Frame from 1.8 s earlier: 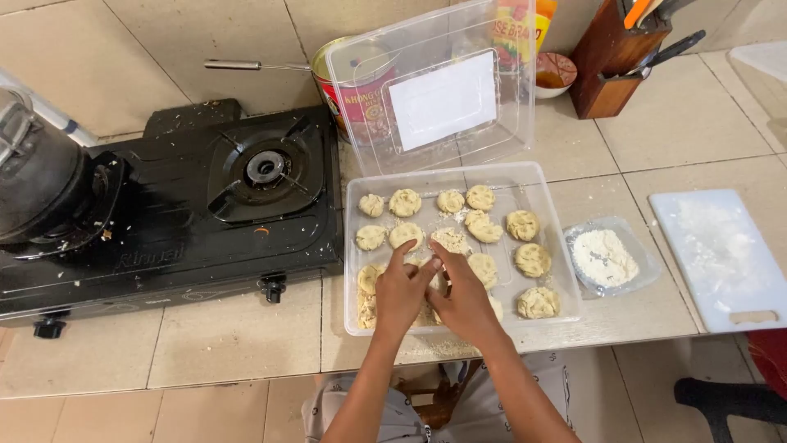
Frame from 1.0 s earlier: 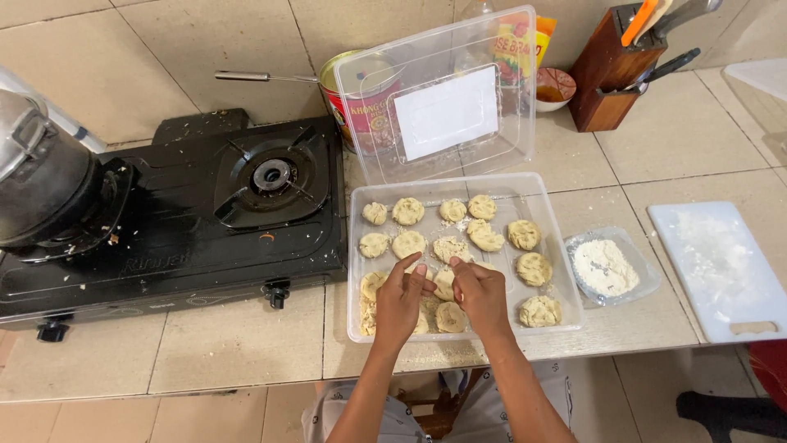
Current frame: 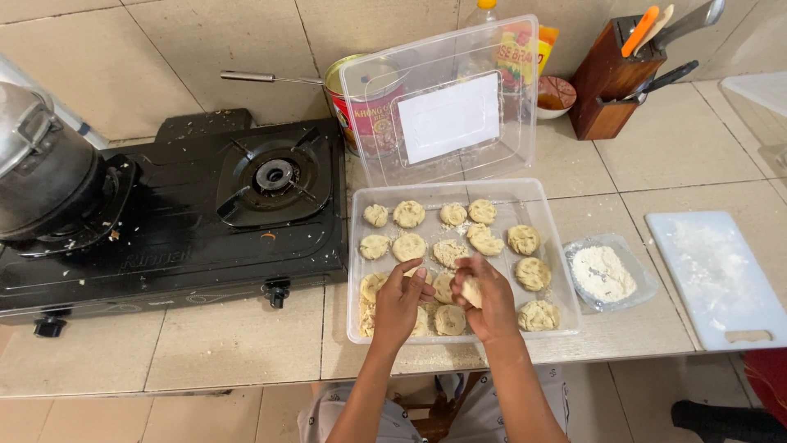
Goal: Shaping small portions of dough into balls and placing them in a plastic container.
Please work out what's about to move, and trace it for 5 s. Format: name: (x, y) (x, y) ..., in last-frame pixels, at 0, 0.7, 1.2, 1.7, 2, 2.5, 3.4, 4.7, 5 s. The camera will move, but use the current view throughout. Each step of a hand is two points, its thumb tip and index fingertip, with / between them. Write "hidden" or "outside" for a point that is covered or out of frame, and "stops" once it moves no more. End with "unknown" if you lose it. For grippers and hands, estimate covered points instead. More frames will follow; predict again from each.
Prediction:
small pale dough ball: (472, 290) (452, 280) (469, 279) (483, 284) (477, 284) (491, 291) hidden (476, 279) (477, 284)
right hand: (477, 257)/(459, 265) (449, 275)/(447, 259) (456, 268)/(450, 265) (455, 278)/(463, 288) (452, 274)/(459, 258) (466, 279)/(472, 301) (453, 271)/(452, 304) (450, 276)/(453, 271) (459, 277)/(454, 265)

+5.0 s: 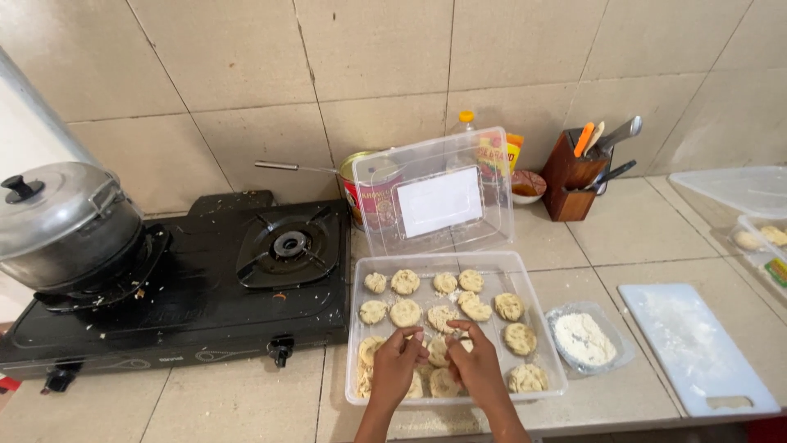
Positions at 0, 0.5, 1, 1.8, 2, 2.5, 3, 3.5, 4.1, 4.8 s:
small pale dough ball: (465, 346) (461, 345) (462, 348) (453, 347) (450, 347) (447, 349) (436, 355) (437, 337) (434, 337) (437, 348)
left hand: (419, 333)/(425, 331) (418, 334)/(425, 330) (420, 334)/(424, 330) (413, 337)/(422, 331) (420, 336)/(424, 337) (412, 343)/(422, 335) (402, 342)/(410, 339) (422, 345)/(427, 340) (439, 354)/(434, 318) (441, 362)/(438, 343)
right hand: (449, 338)/(444, 327) (438, 344)/(446, 320) (448, 354)/(438, 344) (433, 349)/(440, 351) (429, 345)/(437, 352) (452, 329)/(430, 341) (420, 350)/(418, 350) (444, 338)/(437, 321) (446, 347)/(438, 326) (446, 352)/(443, 337)

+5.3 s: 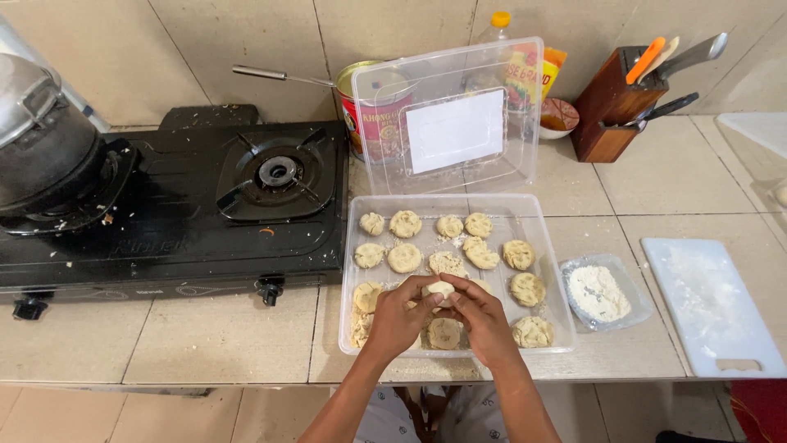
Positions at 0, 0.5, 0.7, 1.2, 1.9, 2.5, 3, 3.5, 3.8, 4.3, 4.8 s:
left hand: (438, 295)/(439, 281) (445, 290)/(440, 296) (443, 291)/(436, 303) (446, 293)/(412, 317) (449, 296)/(426, 320) (444, 290)/(417, 320) (446, 292)/(417, 319) (432, 284)/(431, 313) (433, 284)/(433, 311) (440, 292)/(436, 296) (446, 295)/(440, 278)
right hand: (451, 295)/(440, 276) (449, 300)/(441, 276) (450, 300)/(442, 275) (444, 317)/(435, 281) (446, 308)/(434, 282) (443, 309)/(434, 281) (446, 311)/(434, 283) (442, 309)/(434, 284) (441, 308)/(433, 283) (447, 307)/(439, 290) (451, 307)/(446, 285)

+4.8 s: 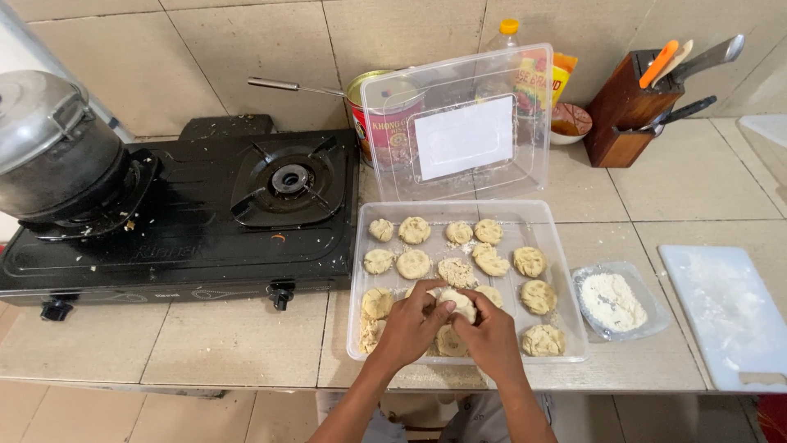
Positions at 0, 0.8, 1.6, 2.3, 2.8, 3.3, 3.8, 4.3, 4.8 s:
small pale dough ball: (456, 304) (463, 309) (475, 310) (474, 319) (478, 309) (473, 312) (472, 307) (477, 307) (483, 281)
left hand: (451, 303)/(447, 286) (457, 323)/(460, 305) (461, 327)/(464, 298) (467, 328)/(464, 303) (463, 324)/(457, 304) (463, 330)/(456, 322) (456, 320)/(452, 309) (462, 318)/(454, 296) (454, 300)/(455, 290)
right hand: (458, 315)/(453, 293) (466, 313)/(446, 307) (468, 314)/(455, 296) (473, 293)/(461, 285) (459, 296)/(459, 303) (458, 292)/(463, 318) (450, 296)/(456, 297) (458, 292)/(457, 301) (471, 252)/(469, 277)

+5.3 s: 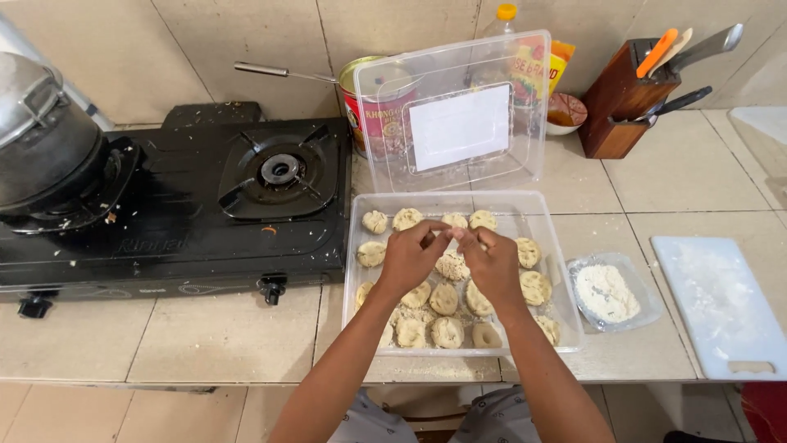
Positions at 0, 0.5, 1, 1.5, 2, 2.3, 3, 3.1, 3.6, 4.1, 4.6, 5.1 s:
small pale dough ball: (481, 262) (482, 248) (487, 248) (494, 256) (488, 243) (488, 257) (485, 256) (488, 260) (484, 236) (497, 254) (499, 246) (493, 245)
left hand: (447, 233)/(449, 232) (445, 247)/(450, 238) (442, 247)/(450, 238) (447, 250)/(451, 244) (444, 249)/(449, 242) (448, 250)/(450, 243) (445, 251)/(448, 244) (446, 252)/(449, 246) (446, 252)/(449, 246) (448, 254)/(449, 250) stops
right hand: (457, 230)/(458, 255) (462, 233)/(460, 242) (463, 238)/(474, 235) (490, 223)/(481, 245) (469, 234)/(472, 223) (472, 230)/(469, 245) (485, 221)/(470, 228) (480, 225)/(472, 239) (472, 228)/(474, 223) (488, 221)/(483, 247) (472, 234)/(473, 228) (479, 231)/(480, 223)

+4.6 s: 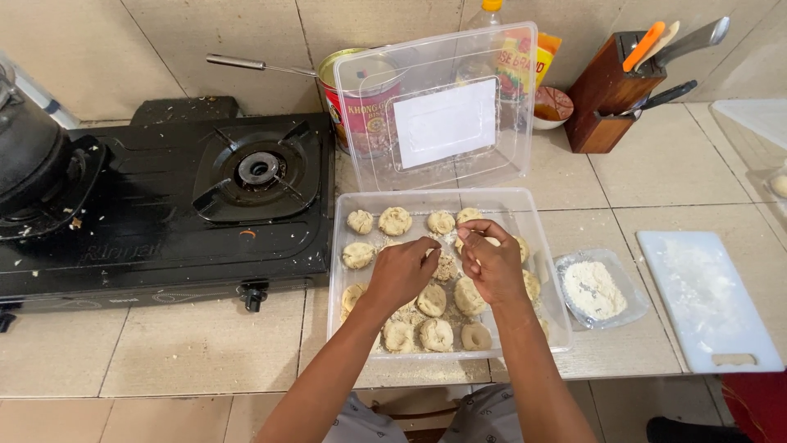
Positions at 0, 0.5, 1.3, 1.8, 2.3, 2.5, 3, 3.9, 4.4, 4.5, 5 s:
small pale dough ball: (488, 245) (482, 244) (472, 240) (471, 233) (481, 250) (484, 255) (477, 243) (479, 244) (481, 243) (483, 244) (478, 248)
right hand: (460, 233)/(461, 227) (468, 230)/(469, 221) (462, 230)/(462, 213) (459, 230)/(474, 214) (484, 215)/(472, 237) (478, 220)/(474, 249) (467, 222)/(466, 232) (456, 230)/(458, 240) (457, 231)/(460, 240) (458, 233)/(459, 245) (459, 229)/(458, 237)

